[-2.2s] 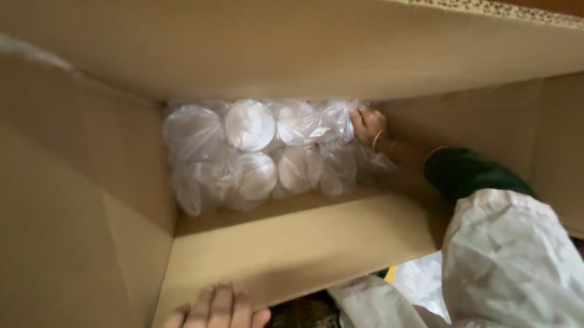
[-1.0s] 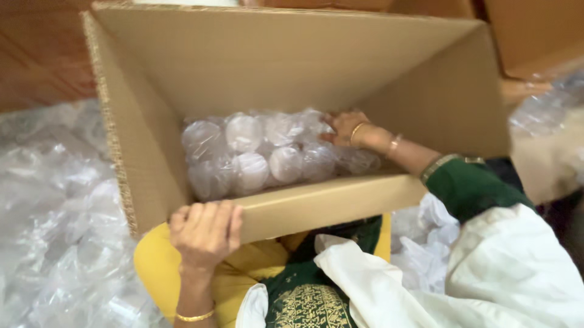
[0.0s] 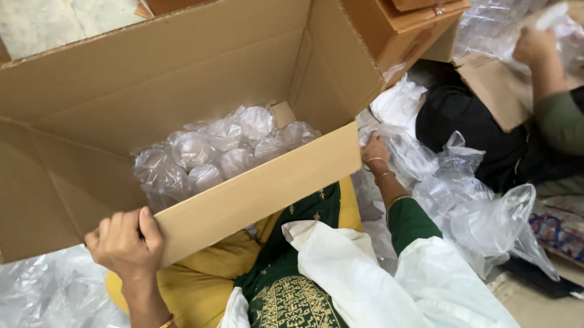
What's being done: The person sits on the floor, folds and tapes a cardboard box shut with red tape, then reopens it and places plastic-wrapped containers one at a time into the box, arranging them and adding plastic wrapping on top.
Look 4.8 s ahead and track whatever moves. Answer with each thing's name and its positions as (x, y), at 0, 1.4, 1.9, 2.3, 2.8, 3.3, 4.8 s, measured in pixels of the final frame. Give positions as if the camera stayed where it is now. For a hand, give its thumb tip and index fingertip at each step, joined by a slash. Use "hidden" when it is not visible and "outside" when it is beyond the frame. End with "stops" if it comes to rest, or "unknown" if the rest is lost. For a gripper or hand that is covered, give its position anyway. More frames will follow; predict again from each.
large open cardboard box: (201, 132) (236, 134) (231, 140) (222, 122) (227, 126) stops
plastic-wrapped container: (379, 141) (280, 121) (282, 116) (275, 119) (318, 104) (318, 104) hidden
plastic-wrapped container: hidden (446, 144) (446, 144) (446, 144) (451, 171) (416, 180) (273, 113)
plastic-wrapped container: hidden hidden hidden hidden hidden (490, 162) (442, 174)
left hand: (143, 207)/(144, 218) (292, 146)/(296, 119) (292, 129)/(289, 111) (284, 123)/(281, 125) (291, 98)/(294, 83) (373, 203)/(400, 140) (289, 118)/(274, 114)
right hand: (350, 138)/(375, 125) (294, 181)/(311, 170) (293, 178)/(309, 169) (281, 165)/(299, 157) (408, 158)/(437, 141) (406, 210)/(415, 174) (430, 172)/(460, 159)

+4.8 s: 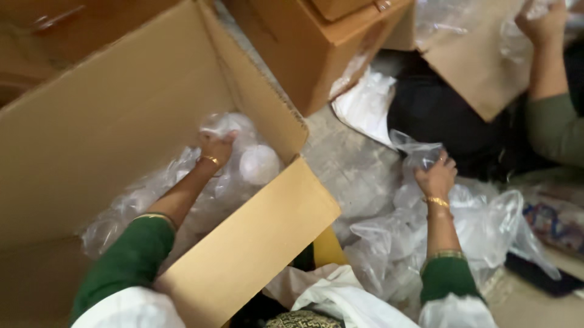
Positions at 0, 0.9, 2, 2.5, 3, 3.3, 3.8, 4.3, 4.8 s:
plastic-wrapped container: (424, 164) (235, 186) (216, 180) hidden hidden hidden hidden hidden hidden
plastic-wrapped container: hidden hidden (381, 295) (98, 208) (207, 201) (208, 210) hidden hidden hidden
plastic-wrapped container: hidden hidden (420, 256) (338, 167) (220, 158) (209, 157) hidden hidden hidden
plastic-wrapped container: hidden hidden hidden hidden hidden hidden outside outside (75, 176)
left hand: (246, 137)/(231, 133) (239, 180)/(227, 167) (381, 303)/(394, 272) (150, 248)/(127, 217) (202, 209)/(193, 188) (200, 211)/(199, 182) outside outside outside
right hand: (411, 163)/(442, 143) (380, 184)/(392, 157) (417, 262)/(428, 230) (353, 219)/(374, 150) (197, 155)/(196, 148) (211, 146)/(193, 139) (168, 182)/(147, 163) outside (130, 217)/(51, 171)

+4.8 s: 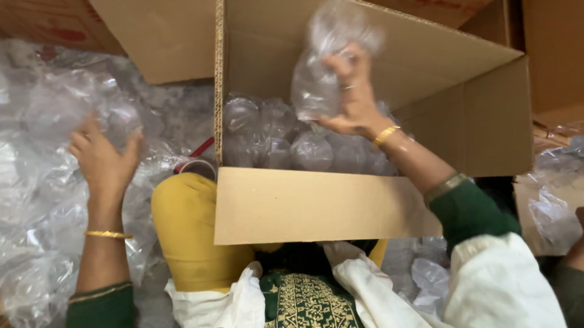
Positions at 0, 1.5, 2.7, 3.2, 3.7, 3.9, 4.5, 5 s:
plastic-wrapped container: (327, 73) (318, 115) hidden hidden hidden hidden hidden hidden
plastic-wrapped container: (114, 118) (277, 150) hidden hidden hidden hidden hidden hidden
plastic-wrapped container: hidden (151, 141) (285, 118) (299, 118) (284, 120) hidden hidden hidden
plastic-wrapped container: hidden hidden (100, 89) (100, 86) (89, 53) (175, 85) (281, 104) (257, 89)
left hand: (149, 137)/(95, 108) (183, 153)/(145, 128) (134, 88)/(96, 60) (131, 76)/(80, 38) (48, 49)/(18, 21) (91, 91)/(100, 35) (303, 169)/(285, 110) (199, 159)/(117, 149)
right hand: (311, 122)/(322, 59) (282, 168)/(264, 135) (284, 134)/(272, 109) (269, 133)/(261, 112) (266, 127)/(255, 100) (294, 104)/(293, 57) (314, 141)/(339, 87) (258, 121)/(252, 79)

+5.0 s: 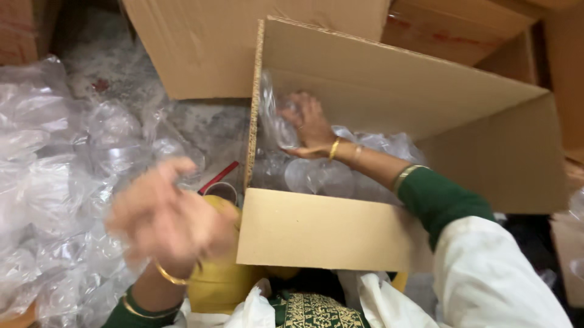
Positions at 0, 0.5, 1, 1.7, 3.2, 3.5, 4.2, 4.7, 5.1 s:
plastic-wrapped container: (281, 118) (278, 143) (268, 125) (269, 121) hidden hidden hidden hidden hidden
plastic-wrapped container: (171, 150) (179, 159) (129, 135) (264, 150) hidden hidden hidden hidden hidden
plastic-wrapped container: hidden hidden hidden hidden (102, 203) (202, 256) (280, 160) stops
plastic-wrapped container: hidden hidden hidden hidden hidden (110, 212) (128, 163) (310, 133) (294, 115)
plastic-wrapped container: hidden hidden hidden hidden (145, 133) (145, 133) (145, 133) (145, 133) (157, 123)
left hand: (228, 188)/(162, 179) (200, 164)/(173, 129) (185, 161)/(105, 130) (295, 183)/(285, 154) (125, 204)/(67, 184) (195, 273)/(137, 232) (149, 163)/(94, 144) (229, 178)/(171, 118) (183, 121)/(137, 86)
right hand: (281, 148)/(278, 110) (265, 166)/(259, 137) (254, 142)/(252, 110) (268, 164)/(264, 134) (310, 146)/(304, 117) (269, 267)/(250, 200) (269, 170)/(265, 169) (312, 152)/(307, 104) (274, 125)/(281, 121)

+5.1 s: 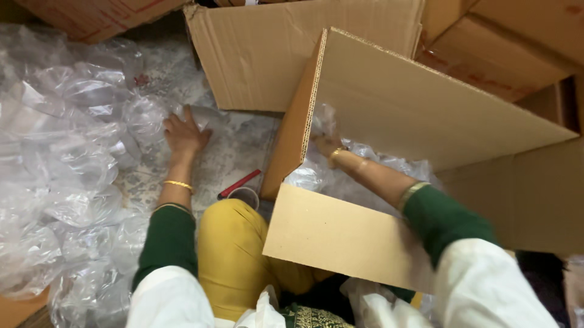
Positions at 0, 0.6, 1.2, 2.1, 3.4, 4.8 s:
plastic-wrapped container: (323, 132) (326, 143) (328, 154) hidden hidden hidden
plastic-wrapped container: (196, 123) (347, 149) (328, 184) hidden hidden hidden
plastic-wrapped container: (146, 117) (146, 117) (147, 117) (364, 158) (333, 155) (333, 155)
plastic-wrapped container: hidden hidden hidden (160, 263) (135, 212) (149, 172)
left hand: (219, 123)/(183, 85) (287, 191)/(269, 136) (179, 120)/(140, 90) (325, 242)/(303, 236) (138, 222)/(95, 220) (206, 196)/(160, 171)
right hand: (302, 139)/(308, 136) (346, 201)/(385, 110) (341, 196)/(339, 172) (373, 194)/(407, 135) (347, 198)/(320, 181) (364, 160)/(357, 157)

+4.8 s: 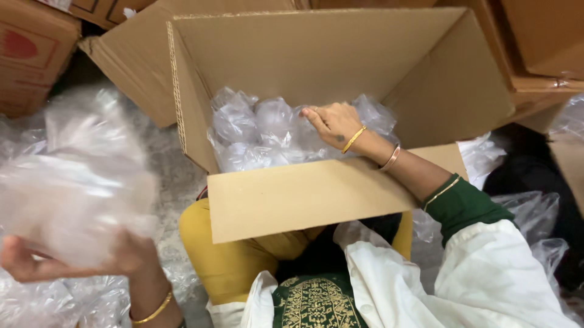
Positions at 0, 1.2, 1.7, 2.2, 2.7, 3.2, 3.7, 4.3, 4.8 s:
plastic-wrapped container: (80, 196) (319, 116) hidden hidden hidden hidden (296, 119) hidden hidden
plastic-wrapped container: hidden hidden (123, 307) (116, 288) (44, 323) (359, 74) (360, 118) (380, 119) (380, 119)
plastic-wrapped container: hidden hidden (138, 310) (154, 298) (214, 319) (394, 128) (348, 163) (394, 143) (394, 143)
left hand: (149, 199)/(92, 192) (215, 183)/(202, 176) (130, 294)/(73, 310) (153, 286)/(99, 276) (80, 316)/outside (351, 99)/(347, 37) (352, 117)/(358, 112) (409, 179)/(426, 166) (395, 223)/(408, 211)
right hand: (306, 115)/(303, 115) (315, 130)/(306, 107) (210, 297)/(184, 297) (162, 321)/outside (255, 309)/(209, 300) (385, 121)/(382, 85) (358, 152)/(357, 149) (455, 171)/(393, 209) (378, 277)/(364, 246)

